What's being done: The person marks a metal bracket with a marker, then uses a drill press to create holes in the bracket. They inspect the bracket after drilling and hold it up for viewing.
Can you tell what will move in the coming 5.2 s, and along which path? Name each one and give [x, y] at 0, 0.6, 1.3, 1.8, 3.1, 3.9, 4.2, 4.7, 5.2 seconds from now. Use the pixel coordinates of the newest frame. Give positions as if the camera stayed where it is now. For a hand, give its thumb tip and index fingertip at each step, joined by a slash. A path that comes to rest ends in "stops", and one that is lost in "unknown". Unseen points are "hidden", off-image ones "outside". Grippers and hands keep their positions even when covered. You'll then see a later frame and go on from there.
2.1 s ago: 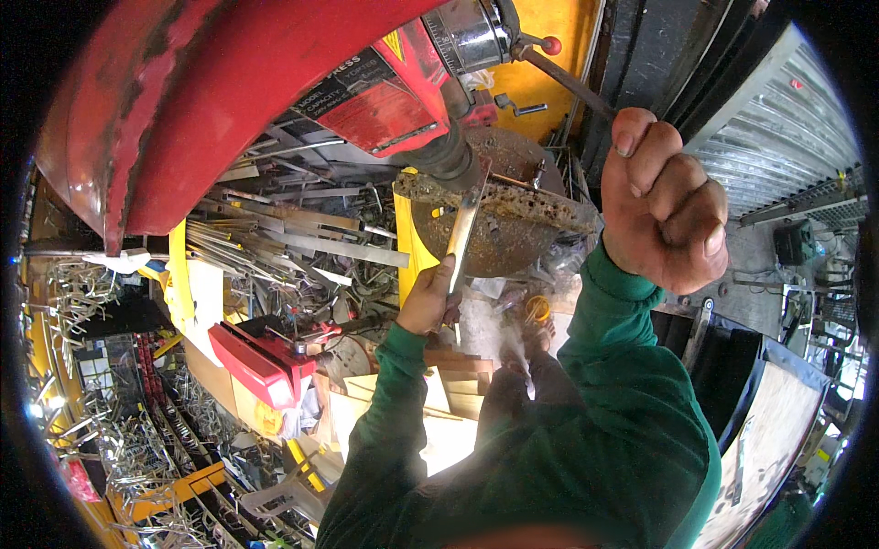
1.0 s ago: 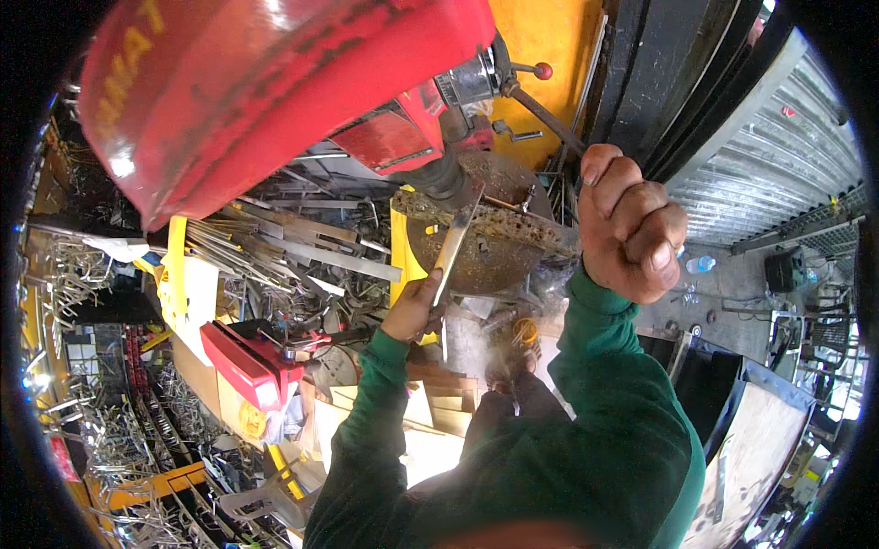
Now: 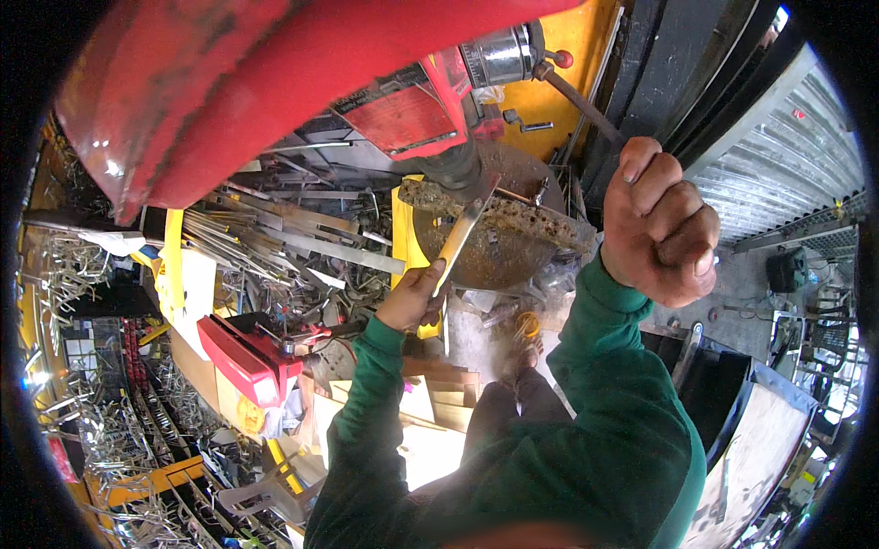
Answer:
flat steel bracket with drilled holes: [459, 236] [458, 237] [458, 235] [458, 236] [455, 238] [438, 246] [411, 228] [412, 223] [439, 221]
drill press feed handle: [585, 106] [585, 107] [587, 106] [587, 109] [584, 109] [584, 109] [576, 104] [573, 109] [592, 79]
left hand: [444, 263]/[443, 290] [442, 258]/[444, 290] [441, 260]/[442, 288] [440, 258]/[440, 289] [439, 258]/[439, 285] [414, 256]/[415, 279] [391, 239]/[389, 264] [390, 235]/[379, 260] [420, 235]/[407, 259]
right hand: [705, 264]/[668, 256] [704, 261]/[670, 254] [703, 265]/[668, 255] [697, 259]/[666, 253] [695, 268]/[662, 261] [676, 265]/[646, 258] [664, 259]/[630, 250] [664, 252]/[623, 248] [773, 138]/[724, 189]

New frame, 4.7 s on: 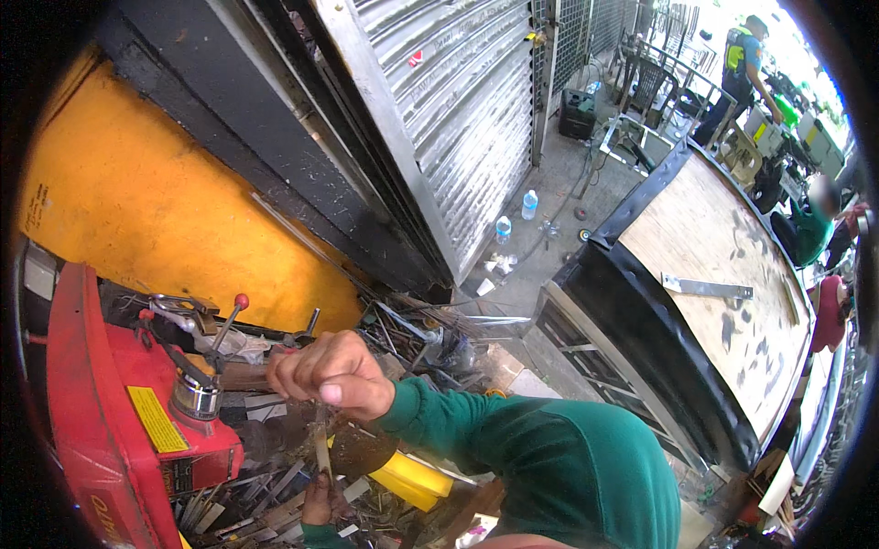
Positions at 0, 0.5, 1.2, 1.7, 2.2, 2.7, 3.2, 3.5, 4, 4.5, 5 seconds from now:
flat steel bracket with drilled holes: [323, 454] [330, 439] [339, 434] [332, 436] [341, 437] [333, 430] [337, 439] [335, 436] [334, 435] [335, 428] [332, 428]
drill press feed handle: [242, 376] [197, 414] [192, 433] [192, 433] [255, 332] [280, 313] [293, 252] [293, 252] [266, 302] stops
pitted wooden backing block: [342, 402] [342, 402] [342, 402] [326, 411] [343, 398] [343, 398] [350, 391] [333, 409] [339, 398] stops
left hand: [319, 475]/[335, 493] [330, 459]/[345, 476] [341, 450]/[362, 462] [331, 452]/[350, 462] [343, 455]/[363, 472] [332, 450]/[348, 468] [334, 451]/[354, 472] [334, 452]/[352, 471] [333, 452]/[351, 470] [337, 449]/[358, 465] [335, 449]/[350, 467]
right hand: [329, 395]/[350, 390] [267, 269]/[311, 316] [306, 371]/[299, 329] [302, 435]/[272, 406] [256, 315]/[264, 284] [285, 336]/[305, 313] [288, 418]/[277, 382] [288, 441]/[263, 398] [267, 331]/[296, 300] [276, 330]/[309, 314] [275, 331]/[303, 310]

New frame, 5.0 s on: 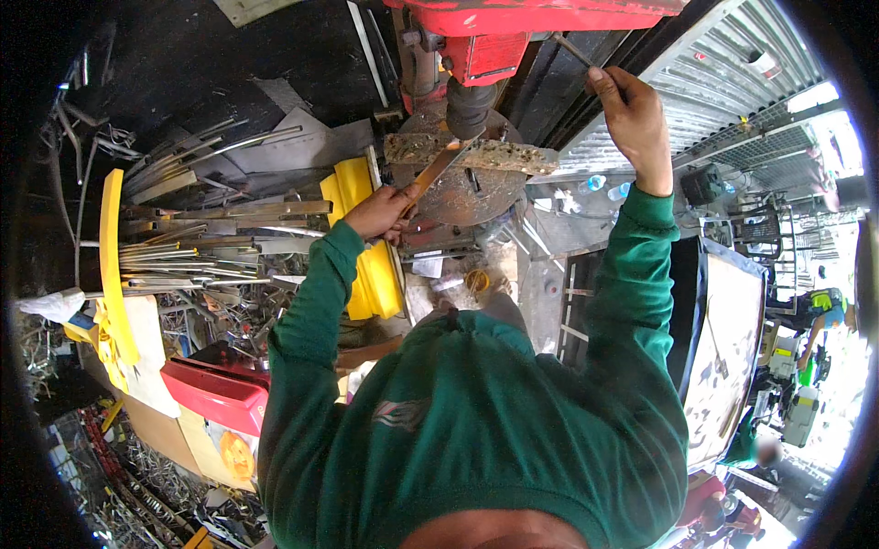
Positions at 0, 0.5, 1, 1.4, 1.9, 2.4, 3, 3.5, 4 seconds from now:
flat steel bracket with drilled holes: [434, 170] [435, 172] [428, 169] [430, 165] [431, 173] [436, 163] [433, 171] [433, 166] [453, 195]
left hand: [418, 187]/[407, 215] [422, 190]/[417, 215] [412, 178]/[402, 210] [417, 180]/[399, 206] [417, 176]/[415, 210] [422, 183]/[405, 207] [419, 171]/[414, 208] [419, 179]/[407, 210] [433, 232]/[429, 227]
right hand: [592, 71]/[596, 82] [593, 70]/[597, 80] [590, 68]/[596, 82] [594, 72]/[599, 82] [596, 66]/[597, 81] [595, 71]/[597, 83] [593, 68]/[596, 79] [615, 59]/[613, 54] [530, 140]/[538, 109]

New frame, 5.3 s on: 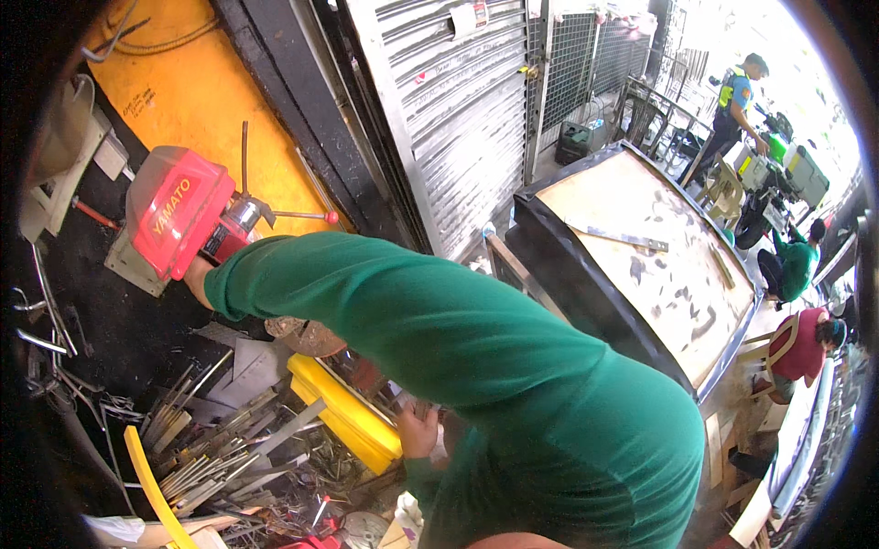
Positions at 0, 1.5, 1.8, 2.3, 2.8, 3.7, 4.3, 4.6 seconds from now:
flat steel bracket with drilled holes: [412, 404] [547, 246] [545, 217] [567, 187] [594, 242] [761, 386] [773, 333] [802, 296]
flat steel bracket with extra holes: [621, 237] [594, 234] [635, 253] [648, 264] [721, 316] [764, 424] [776, 378] [814, 317]
left hand: [434, 406]/[422, 401] [546, 277]/[545, 263] [541, 256]/[536, 268] [557, 232]/[561, 233] [573, 262]/[566, 243] [749, 403]/[747, 409] [769, 340]/[764, 342] [797, 304]/[794, 309]
right hand: [224, 286]/[207, 275] [584, 245]/[580, 227] [589, 270]/[590, 259] [606, 283]/[614, 278] [694, 330]/[698, 305] [748, 439]/[741, 439] [767, 386]/[764, 386] [804, 329]/[801, 327]

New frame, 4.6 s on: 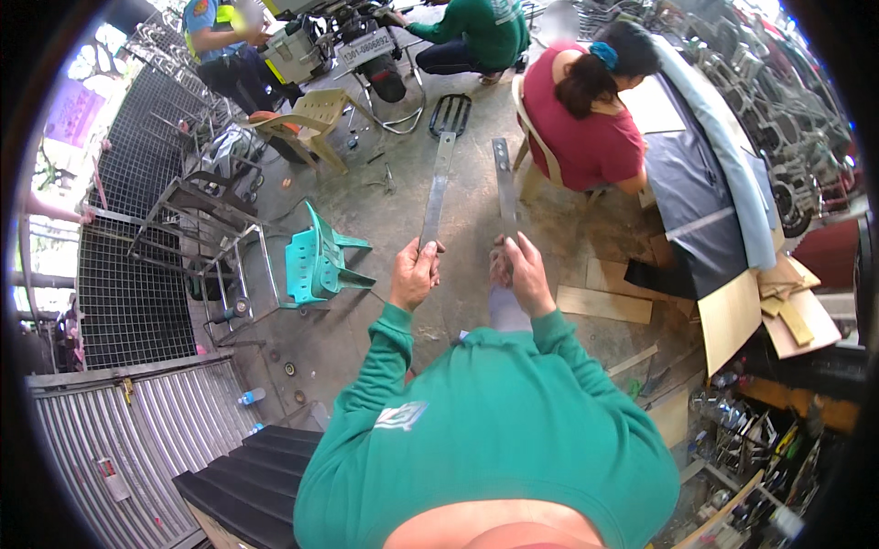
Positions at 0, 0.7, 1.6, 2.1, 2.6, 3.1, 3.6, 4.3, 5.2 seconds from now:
flat steel bracket with drilled holes: [437, 196] [411, 36] outside outside outside outside outside outside outside
flat steel bracket with extra holes: [505, 199] [427, 47] outside outside outside outside outside outside outside
left hand: [431, 246]/[440, 252] [416, 51]/[418, 55] outside outside outside outside outside outside outside
right hand: [509, 240]/[498, 240] [435, 55]/[432, 60] outside outside outside outside outside outside outside

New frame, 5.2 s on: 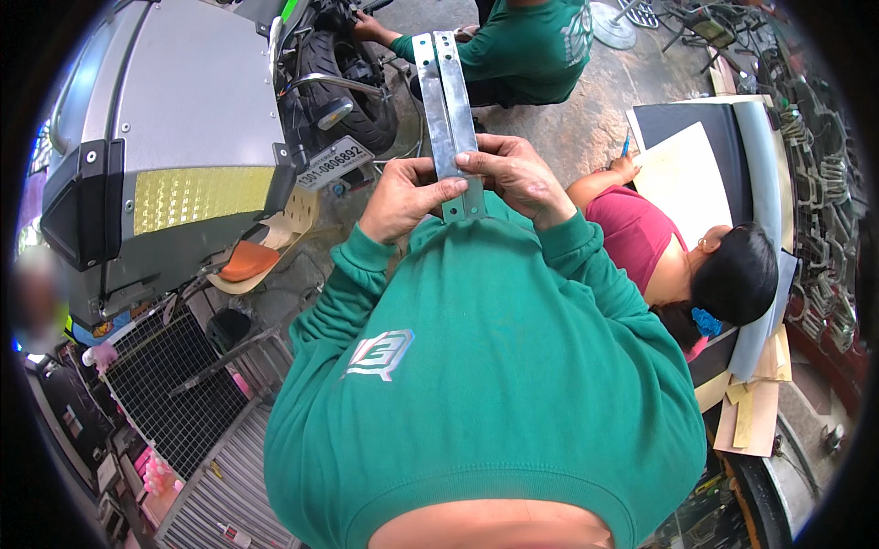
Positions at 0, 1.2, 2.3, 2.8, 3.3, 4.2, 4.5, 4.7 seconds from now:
flat steel bracket with drilled holes: [437, 124] [422, 75] [409, 88] [379, 112] [401, 160] [437, 222] [432, 225] [420, 226]
flat steel bracket with extra holes: [459, 122] [463, 69] [427, 80] [536, 32] [453, 160] [499, 202] [462, 213] [445, 247]
left hand: [463, 185]/[468, 173] [469, 207]/[480, 175] [451, 181]/[457, 161] [389, 159]/[399, 158] [379, 210]/[389, 205] [406, 269]/[407, 259] [413, 284]/[410, 276] [414, 286]/[411, 279]
right hand: [463, 156]/[450, 149] [473, 186]/[464, 174] [443, 154]/[433, 140] [501, 109]/[492, 92] [445, 199]/[455, 181] [478, 254]/[473, 252] [464, 267]/[460, 265] [458, 293]/[455, 291]

